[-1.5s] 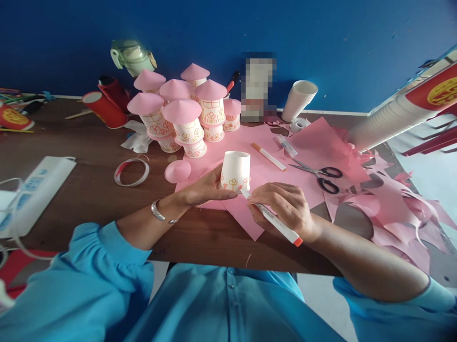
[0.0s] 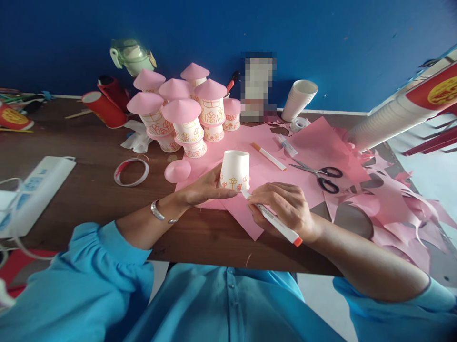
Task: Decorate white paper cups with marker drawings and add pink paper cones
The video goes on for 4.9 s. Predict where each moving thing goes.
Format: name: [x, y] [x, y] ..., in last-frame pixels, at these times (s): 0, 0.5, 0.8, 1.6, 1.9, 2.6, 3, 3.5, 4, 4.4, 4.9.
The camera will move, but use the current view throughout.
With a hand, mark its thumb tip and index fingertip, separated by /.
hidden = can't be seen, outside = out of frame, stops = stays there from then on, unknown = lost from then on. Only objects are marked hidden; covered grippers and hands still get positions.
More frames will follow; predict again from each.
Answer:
white marker with red end: [275, 221] [280, 217] [276, 210] [278, 218] [276, 217] [276, 217] [275, 215] [275, 218] [277, 215] [276, 219] [276, 219]
left hand: [243, 194]/[247, 173] [239, 190]/[244, 173] [237, 184]/[246, 168] [240, 194]/[247, 166] stops
right hand: [251, 201]/[250, 206] [256, 198]/[253, 197] [254, 196]/[252, 190] [254, 200]/[253, 202] stops

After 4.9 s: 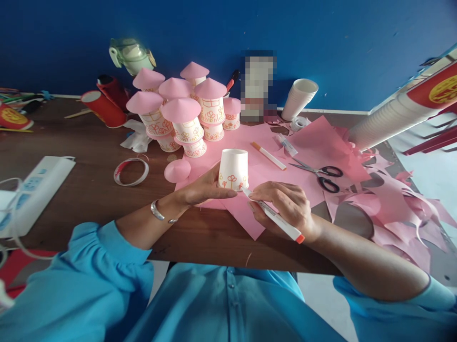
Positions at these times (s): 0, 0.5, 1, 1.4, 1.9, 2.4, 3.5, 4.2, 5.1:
right hand: [253, 198]/[251, 202] [251, 200]/[249, 204] [252, 200]/[251, 205] [255, 201]/[253, 205] [249, 202]/[248, 192] [251, 204]/[252, 200] stops

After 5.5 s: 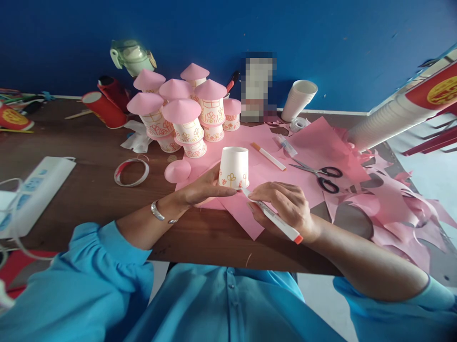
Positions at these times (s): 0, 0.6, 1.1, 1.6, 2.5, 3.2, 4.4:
left hand: [239, 194]/[244, 172] [240, 195]/[243, 175] [241, 195]/[245, 171] [242, 195]/[246, 173] [242, 195]/[246, 173] [238, 193]/[247, 168] [241, 195]/[246, 158]

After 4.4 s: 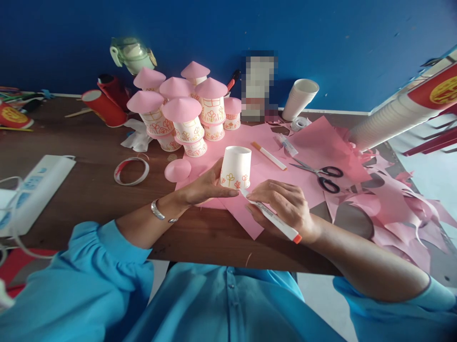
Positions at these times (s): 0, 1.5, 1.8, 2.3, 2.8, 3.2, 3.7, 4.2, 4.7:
left hand: [242, 194]/[247, 158] [232, 185]/[246, 166] [226, 181]/[239, 169] [234, 189]/[238, 175] [241, 192]/[248, 164] [239, 190]/[245, 161] [245, 191]/[248, 164] [238, 189]/[244, 165] [235, 185]/[241, 164]

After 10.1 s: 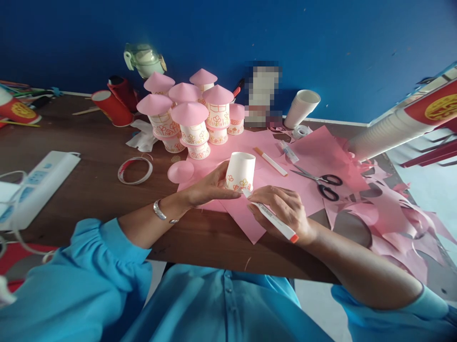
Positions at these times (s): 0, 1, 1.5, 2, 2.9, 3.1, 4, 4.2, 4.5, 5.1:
white marker with red end: [272, 219] [276, 209] [276, 217] [275, 213] [273, 217] [272, 218] [275, 211] [279, 213] stops
left hand: [245, 196]/[252, 166] [239, 188]/[248, 171] [242, 192]/[251, 171] [240, 193]/[247, 175] [246, 195]/[250, 172] [247, 197]/[252, 171] [242, 195]/[246, 175] [241, 193]/[248, 172] stops
right hand: [251, 203]/[249, 203] [256, 199]/[252, 186] [254, 204]/[250, 200] [254, 199]/[252, 197] [252, 203]/[246, 198] [252, 205]/[247, 202] [255, 202]/[251, 191] [256, 202]/[252, 193] [254, 203]/[248, 197] [256, 201]/[251, 198]

